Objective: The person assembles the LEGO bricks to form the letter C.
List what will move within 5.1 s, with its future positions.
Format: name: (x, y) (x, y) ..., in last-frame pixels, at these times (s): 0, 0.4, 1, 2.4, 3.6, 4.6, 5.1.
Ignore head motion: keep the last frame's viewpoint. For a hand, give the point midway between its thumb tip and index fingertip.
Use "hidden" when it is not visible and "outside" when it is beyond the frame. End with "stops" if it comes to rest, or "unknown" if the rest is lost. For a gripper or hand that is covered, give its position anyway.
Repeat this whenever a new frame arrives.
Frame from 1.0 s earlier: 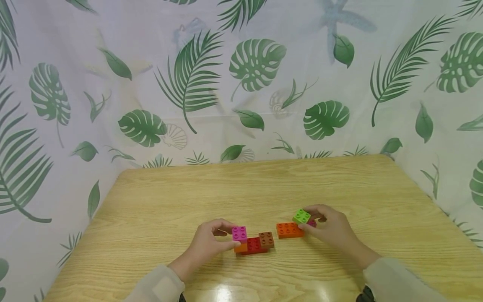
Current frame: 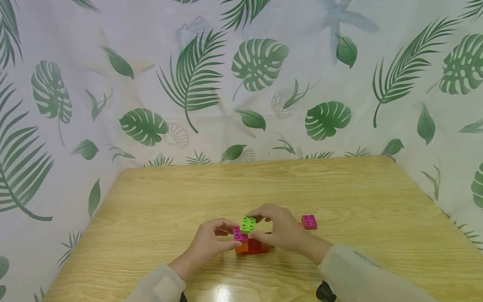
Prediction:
long orange brick: (294, 229) (294, 229) (294, 229) (294, 229) (290, 229) (278, 215) (260, 215)
right hand: (254, 220) (247, 223) (247, 224) (250, 221) (287, 223) (275, 211) (257, 212)

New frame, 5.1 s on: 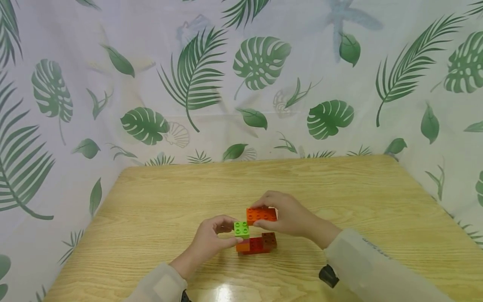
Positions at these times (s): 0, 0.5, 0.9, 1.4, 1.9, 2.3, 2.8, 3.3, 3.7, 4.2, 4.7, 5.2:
long orange brick: (262, 216) (255, 222) stops
right hand: (259, 212) (253, 218) (254, 219) (255, 220) (255, 221) (254, 221) (255, 220) (265, 218) (285, 215) (305, 212) (311, 215) (306, 213)

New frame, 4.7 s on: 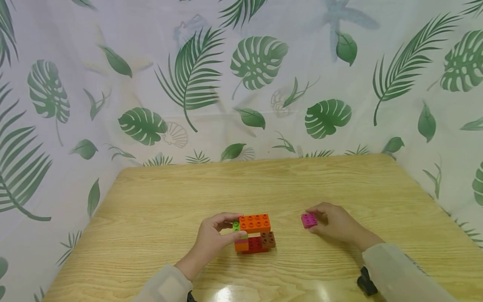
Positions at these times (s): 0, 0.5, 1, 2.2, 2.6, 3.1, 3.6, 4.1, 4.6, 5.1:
magenta square brick: (309, 220) (304, 216) (282, 228) (273, 228) stops
right hand: (310, 215) (304, 212) (285, 222) (274, 222) stops

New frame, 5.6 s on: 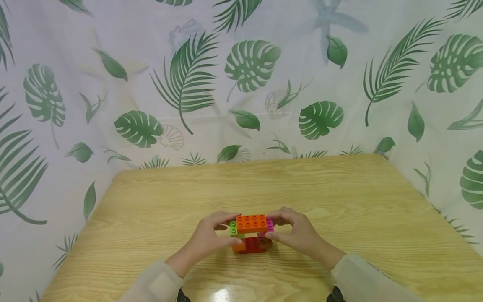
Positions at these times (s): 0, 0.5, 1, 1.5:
left hand: (250, 219) (243, 227) (243, 226) unknown

